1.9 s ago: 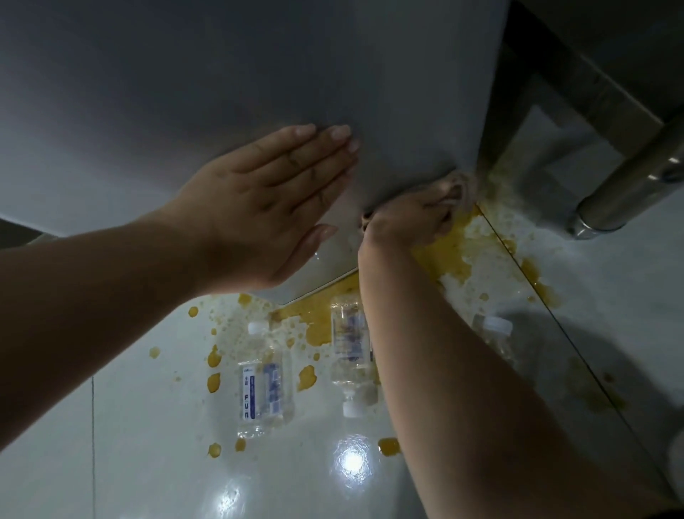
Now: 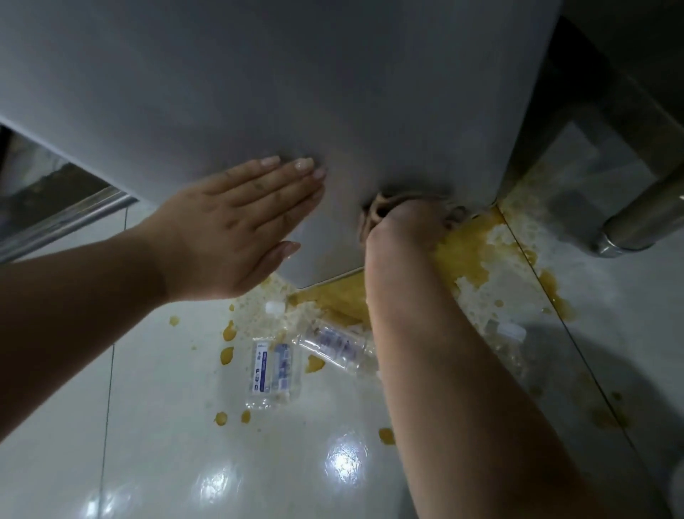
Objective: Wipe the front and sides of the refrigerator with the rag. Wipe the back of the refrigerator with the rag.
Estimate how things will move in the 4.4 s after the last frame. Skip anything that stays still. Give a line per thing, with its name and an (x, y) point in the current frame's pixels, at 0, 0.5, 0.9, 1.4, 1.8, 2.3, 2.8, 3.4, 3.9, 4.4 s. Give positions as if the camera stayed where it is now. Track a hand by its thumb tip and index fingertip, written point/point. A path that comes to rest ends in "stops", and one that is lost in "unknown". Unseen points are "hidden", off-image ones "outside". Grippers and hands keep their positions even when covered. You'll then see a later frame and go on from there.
brown folded rag: hidden hidden hidden (267, 268) (254, 298) hidden hidden hidden hidden hidden
left hand: (297, 226)/(314, 170) (280, 238)/(292, 180) (226, 276)/(233, 228) (194, 291)/(183, 231) (108, 291)/(128, 256) unknown

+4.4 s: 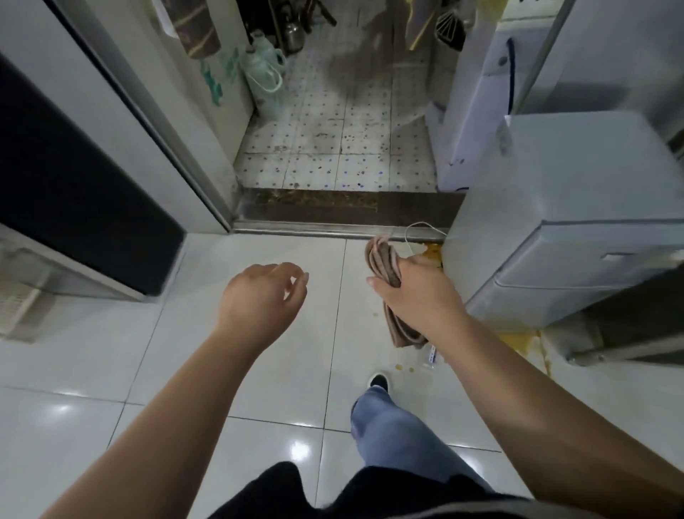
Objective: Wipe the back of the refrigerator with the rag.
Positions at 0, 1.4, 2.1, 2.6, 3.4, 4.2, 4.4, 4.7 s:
brown folded rag: (391, 289) (417, 163) (516, 155) (513, 160) (490, 153) (498, 136) (482, 156) (491, 145)
left hand: (303, 264)/(299, 267) (415, 122)/(416, 127) (505, 137)/(524, 133) (510, 135)/(521, 126) (514, 117)/(517, 118) (491, 134)/(494, 143) (488, 132)/(493, 143) (482, 130)/(501, 145)
right hand: (368, 269)/(385, 265) (425, 141)/(439, 163) (506, 148)/(526, 158) (508, 164)/(519, 154) (495, 157)/(494, 141) (493, 137)/(507, 128) (481, 158)/(489, 146) (487, 147)/(498, 135)

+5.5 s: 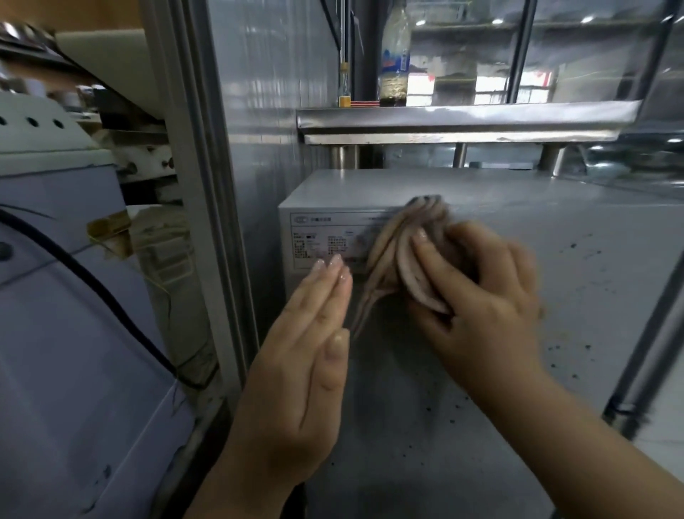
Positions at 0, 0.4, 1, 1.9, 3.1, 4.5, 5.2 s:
brown folded rag: (417, 255) (523, 233) (463, 289) (563, 294) (518, 321) (366, 361) (344, 393)
left hand: (345, 314)/(350, 257) (421, 316)/(388, 245) (434, 320)/(386, 246) (530, 338)/(494, 237) (490, 347)/(457, 260) (233, 374)/(292, 327) (260, 375)/(292, 332)
right hand: (411, 271)/(423, 226) (524, 252)/(534, 207) (463, 303)/(473, 262) (576, 318)/(577, 265) (519, 338)/(534, 296) (381, 353)/(358, 340) (366, 395)/(341, 376)

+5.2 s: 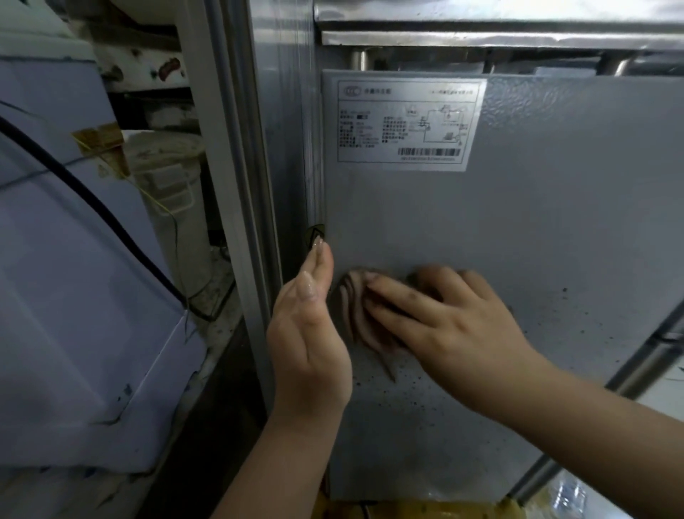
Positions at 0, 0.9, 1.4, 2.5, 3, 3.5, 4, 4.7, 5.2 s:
brown folded rag: (379, 312) (407, 301) (429, 300) (477, 264) (559, 283) (534, 288) (511, 278) outside outside
left hand: (299, 283)/(329, 242) (358, 321)/(332, 263) (361, 314)/(324, 266) (345, 318)/(323, 259) (521, 336)/(494, 261) (501, 326)/(512, 249) (513, 270)/(521, 173) (531, 253)/(500, 158) (553, 285)/(570, 177)
right hand: (406, 314)/(375, 297) (443, 292)/(404, 275) (455, 296)/(398, 272) (471, 252)/(460, 216) (573, 279)/(583, 239) (545, 292)/(580, 247) (492, 278)/(509, 232) (676, 220)/outside outside

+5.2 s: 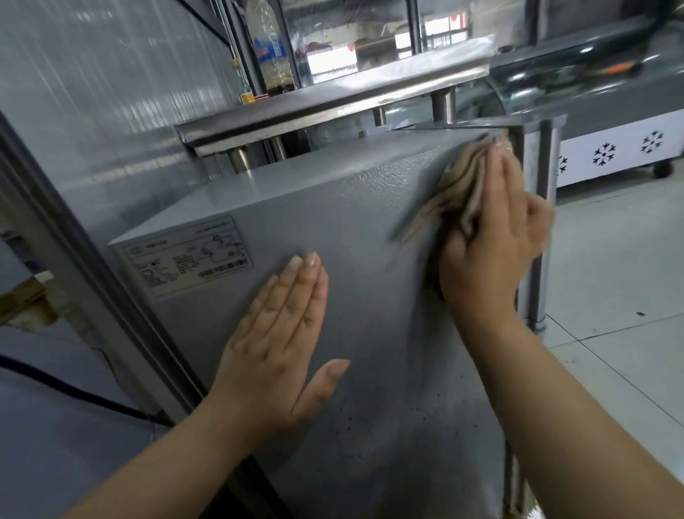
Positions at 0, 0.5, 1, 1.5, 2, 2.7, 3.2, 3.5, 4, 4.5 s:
brown folded rag: (465, 193) (501, 248) (470, 322) (481, 340) (481, 359) (462, 378) (491, 317) (382, 345) (326, 363) (289, 428)
left hand: (343, 344)/(324, 259) (394, 362)/(386, 277) (407, 361)/(407, 289) (415, 358)/(408, 287) (442, 378)/(429, 306) (446, 380)/(435, 307) (343, 399)/(327, 330) (336, 406)/(313, 342) (223, 437)/(207, 402) (193, 449)/(242, 407)
right hand: (471, 214)/(493, 148) (496, 264)/(540, 212) (461, 338)/(502, 294) (480, 361)/(507, 316) (474, 375)/(491, 333) (460, 394)/(480, 343) (490, 324)/(524, 283) (386, 348)/(406, 300) (335, 355)/(332, 326) (270, 442)/(244, 426)

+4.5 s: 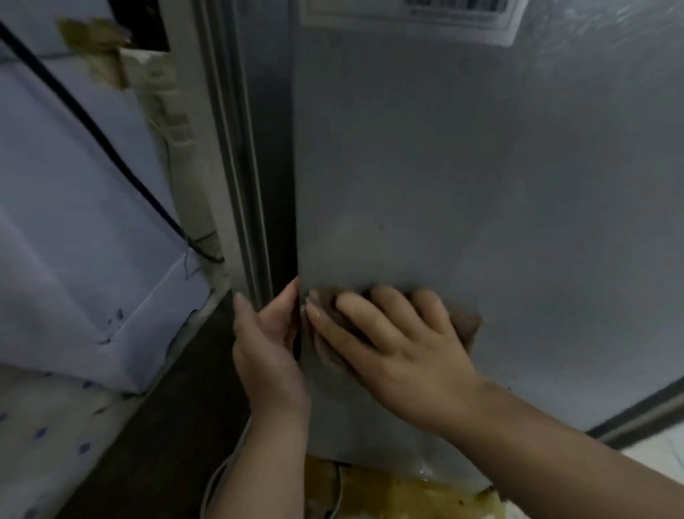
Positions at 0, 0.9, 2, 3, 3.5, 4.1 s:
brown folded rag: (369, 321) (350, 327) (346, 386) (354, 400) (358, 409) (395, 374)
left hand: (244, 285)/(310, 269) (255, 276)/(299, 294) (290, 343)/(295, 354) (299, 363)/(296, 369) (302, 365)/(299, 367) (316, 368)/(311, 361)
right hand: (340, 324)/(313, 291) (330, 324)/(312, 287) (338, 376)/(317, 351) (350, 397)/(324, 373) (344, 406)/(327, 382) (385, 363)/(374, 342)

